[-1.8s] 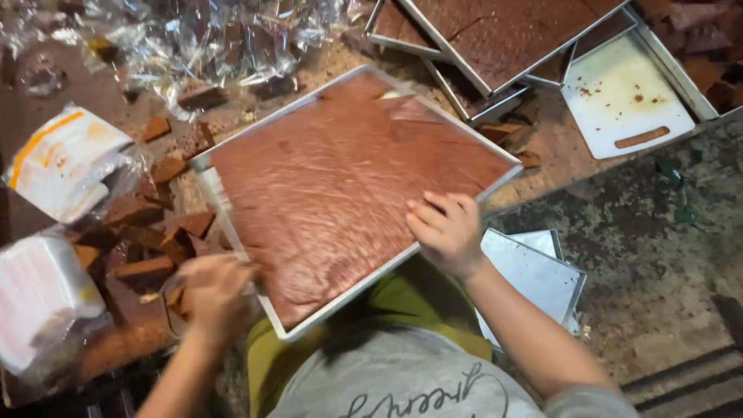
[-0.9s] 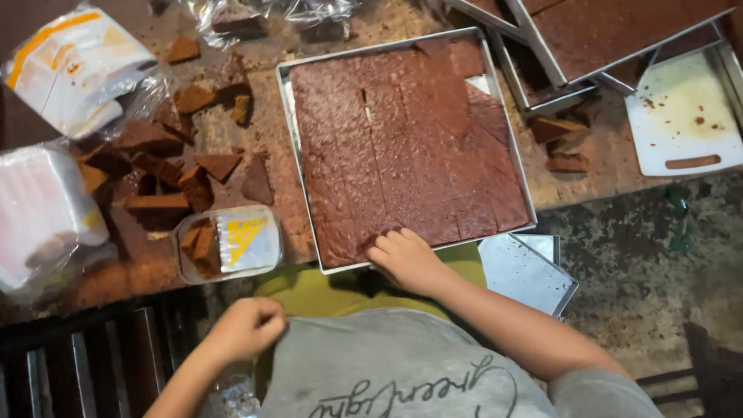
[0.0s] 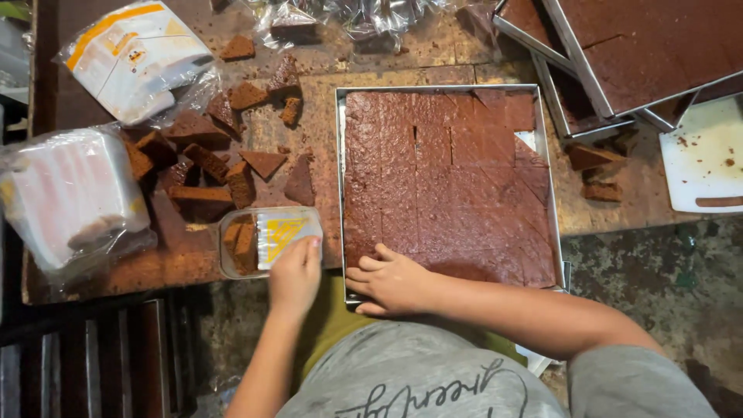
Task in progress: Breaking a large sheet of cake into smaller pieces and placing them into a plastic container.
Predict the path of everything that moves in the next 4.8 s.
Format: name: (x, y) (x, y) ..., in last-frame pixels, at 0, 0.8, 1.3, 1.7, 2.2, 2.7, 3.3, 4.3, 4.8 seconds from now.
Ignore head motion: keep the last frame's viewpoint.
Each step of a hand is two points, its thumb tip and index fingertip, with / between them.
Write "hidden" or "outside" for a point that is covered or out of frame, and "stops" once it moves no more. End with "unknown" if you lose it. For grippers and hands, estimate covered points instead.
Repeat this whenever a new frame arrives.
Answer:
triangular cake piece: hidden (424, 219) (368, 238) (405, 137) hidden hidden hidden hidden hidden
triangular cake piece: hidden (378, 269) (378, 269) (378, 269) (387, 261) (371, 282) (374, 242) hidden hidden
clear wrapper with yellow label: (284, 236) (311, 227) (359, 234) (405, 129) hidden hidden hidden hidden hidden
clear wrapper with yellow label: hidden hidden hidden hidden (312, 230) (316, 228) (341, 212) (239, 219) hidden
left hand: (313, 242)/(316, 242) (332, 242)/(330, 238) (358, 253)/(371, 212) (354, 243)/(346, 227) (329, 241)/(326, 244) (329, 245)/(336, 233) (366, 264)/(383, 216) (270, 238)/(264, 232) (300, 249)/(299, 240)
right hand: (356, 311)/(351, 287) (443, 218)/(446, 207) (392, 264)/(368, 238) (426, 203)/(415, 164) (395, 260)/(381, 232) (381, 285)/(375, 268) (397, 262)/(390, 263) (362, 259)/(350, 215) (371, 261)/(363, 222)

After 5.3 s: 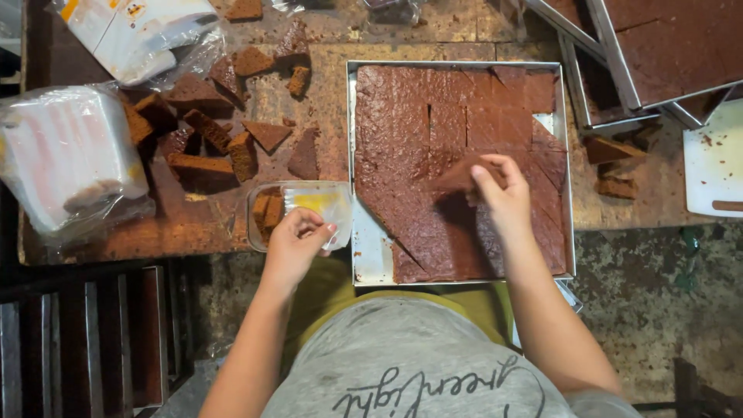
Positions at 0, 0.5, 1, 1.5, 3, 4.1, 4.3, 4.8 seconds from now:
triangular cake piece: (459, 176) (401, 219) (359, 199) hidden hidden hidden hidden hidden
triangular cake piece: (406, 268) (406, 268) (405, 269) (403, 270) (402, 158) hidden hidden hidden
clear wrapper with yellow label: (316, 209) (346, 215) (362, 187) hidden hidden hidden hidden hidden
clear wrapper with yellow label: hidden hidden hidden (322, 207) (445, 142) hidden hidden hidden
clear wrapper with yellow label: hidden hidden hidden hidden hidden (428, 214) (436, 218) (411, 263)
left hand: (332, 227)/(325, 222) (348, 250)/(359, 201) (399, 248)/(415, 216) (355, 224)/(346, 225) (350, 231)/(350, 215) (417, 252)/(422, 249) (436, 259)/(433, 246) (398, 248)/(409, 235)
right hand: (472, 172)/(485, 154) (418, 235)/(408, 199) (390, 226)/(378, 190) (400, 246)/(399, 234) (468, 203)/(460, 166) (441, 239)/(433, 228) (443, 248)/(437, 243) (508, 208)/(518, 188)

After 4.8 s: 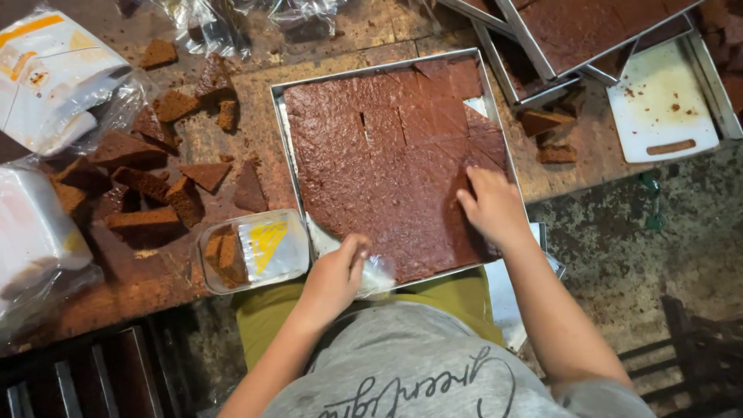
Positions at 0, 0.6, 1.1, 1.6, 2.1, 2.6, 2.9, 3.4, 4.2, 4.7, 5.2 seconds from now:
square metal tray of chocolate cake: (398, 171) (388, 168) (377, 177) stops
triangular cake piece: hidden hidden (453, 212) (437, 197) (337, 241) hidden hidden hidden hidden hidden hidden
triangular cake piece: hidden hidden hidden (426, 209) (386, 225) (386, 225) (398, 239) (393, 219) (296, 241) hidden hidden
clear wrapper with yellow label: (374, 269) (368, 281) (349, 302) (332, 290) (308, 229) hidden hidden hidden hidden hidden hidden
clear wrapper with yellow label: hidden hidden hidden hidden hidden (246, 236) (246, 240) (250, 240) (299, 224) hidden hidden
left hand: (359, 258)/(367, 243) (346, 291)/(356, 281) (336, 303)/(334, 300) (332, 294)/(333, 280) (331, 263)/(336, 217) (280, 248)/(270, 241) (262, 247)/(261, 238) (282, 250)/(275, 245) (336, 274)/(345, 236) (279, 256)/(273, 262) (263, 267)/(271, 245)
right hand: (457, 195)/(463, 173) (427, 196)/(449, 163) (451, 209)/(453, 191) (449, 198)/(459, 188) (366, 263)/(344, 246) (410, 212)/(391, 176) (406, 254)/(393, 214) (394, 226)/(385, 205) (347, 262)/(329, 245) (421, 198)/(435, 205) (391, 236)/(403, 216)

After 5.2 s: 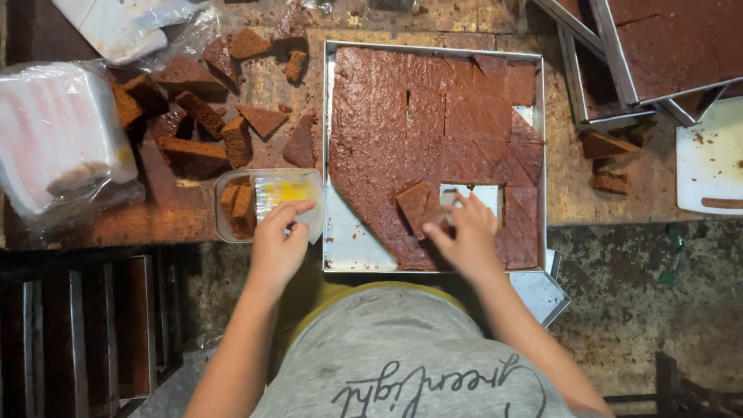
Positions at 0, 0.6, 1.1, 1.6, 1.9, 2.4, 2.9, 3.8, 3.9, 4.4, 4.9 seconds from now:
triangular cake piece: (412, 203) (412, 203) (407, 193) (344, 202) (414, 229) hidden hidden hidden hidden hidden hidden
triangular cake piece: hidden hidden hidden hidden hidden (487, 163) (500, 160) (486, 174) (459, 188) (407, 227) hidden
triangular cake piece: hidden hidden hidden hidden hidden hidden hidden (455, 191) (455, 191) (455, 191) (430, 205)
clear wrapper with yellow label: (290, 194) (345, 179) hidden hidden hidden hidden hidden hidden hidden hidden hidden
clear wrapper with yellow label: hidden hidden (292, 194) (329, 195) (414, 233) hidden hidden hidden hidden hidden hidden
clear wrapper with yellow label: hidden hidden hidden hidden (355, 167) (343, 161) (337, 197) (381, 217) (386, 215) (415, 224) hidden
left hand: (301, 223)/(314, 203) (387, 234)/(402, 202) (322, 210)/(314, 214) (338, 221)/(349, 179) (388, 240)/(405, 219) (346, 203)/(351, 200) (335, 198)/(336, 196) (368, 210)/(374, 204) (380, 216)/(384, 191) (366, 225)/(379, 199) (294, 215)/(295, 207)
right hand: (430, 223)/(446, 206) (401, 247)/(384, 220) (419, 194)/(428, 150) (371, 232)/(346, 205) (436, 224)/(415, 192) (483, 192)/(491, 129) (480, 175)/(491, 147) (492, 187)/(501, 164) (475, 210)/(469, 181) (437, 220)/(418, 200) (434, 229)/(429, 196)

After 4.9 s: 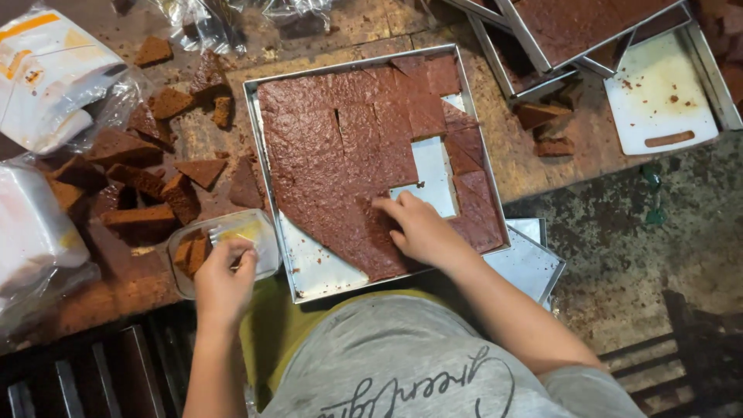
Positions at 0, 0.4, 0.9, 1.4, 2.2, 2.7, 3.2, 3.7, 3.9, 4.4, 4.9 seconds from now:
triangular cake piece: (384, 211) (380, 204) (313, 237) (343, 133) hidden hidden hidden hidden hidden hidden hidden
triangular cake piece: hidden hidden hidden hidden (383, 153) (383, 155) (398, 160) (362, 208) hidden hidden hidden
triangular cake piece: hidden hidden hidden hidden hidden hidden hidden hidden (383, 117) (384, 118) (380, 183)
clear wrapper with yellow label: (240, 237) (239, 240) (267, 194) (341, 130) hidden hidden hidden hidden hidden hidden hidden
clear wrapper with yellow label: hidden hidden hidden hidden hidden (240, 240) (240, 238) (372, 217) hidden hidden hidden
clear wrapper with yellow label: hidden hidden hidden hidden hidden (292, 160) (292, 160) (292, 160) (292, 160) (292, 154) (266, 200)
left hand: (253, 255)/(253, 247) (252, 262)/(250, 245) (297, 253)/(291, 207) (284, 254)/(280, 238) (303, 237)/(309, 192) (278, 259)/(272, 250) (254, 266)/(254, 234) (350, 252)/(369, 232) (289, 218)/(300, 205) (288, 214)/(290, 208) (296, 221)/(300, 222)
right hand: (394, 234)/(380, 203) (385, 218)/(378, 201) (341, 254)/(308, 243) (392, 199)/(361, 174) (342, 232)/(315, 204) (385, 157)/(379, 135) (411, 173)/(395, 151) (382, 199)/(361, 183) (390, 135)/(385, 96) (400, 135)/(388, 100) (386, 191)/(377, 170)

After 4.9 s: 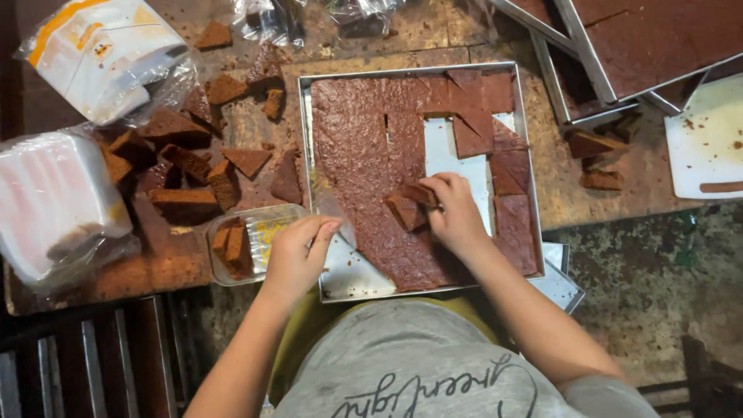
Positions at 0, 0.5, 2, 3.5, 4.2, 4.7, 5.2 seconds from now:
triangular cake piece: (423, 195) (351, 238) hidden hidden hidden hidden hidden
triangular cake piece: (403, 210) (403, 210) (339, 250) hidden hidden hidden hidden
triangular cake piece: (468, 138) (468, 138) (468, 138) (360, 203) hidden hidden hidden
triangular cake piece: hidden hidden hidden (509, 139) (445, 152) (459, 142) (469, 135)
clear wrapper with yellow label: (331, 209) (331, 239) hidden hidden hidden hidden hidden
left hand: (339, 224)/(342, 225) (351, 252)/(356, 207) (317, 268)/(327, 232) (369, 281)/(386, 241) (291, 260)/(287, 251) (293, 264)/(299, 232) (298, 273)/(308, 242)
right hand: (427, 204)/(421, 182) (380, 263)/(355, 238) (376, 266)/(343, 245) (378, 232)/(380, 207) (443, 167)/(450, 150) (460, 153)/(455, 142) (456, 149)/(459, 144)

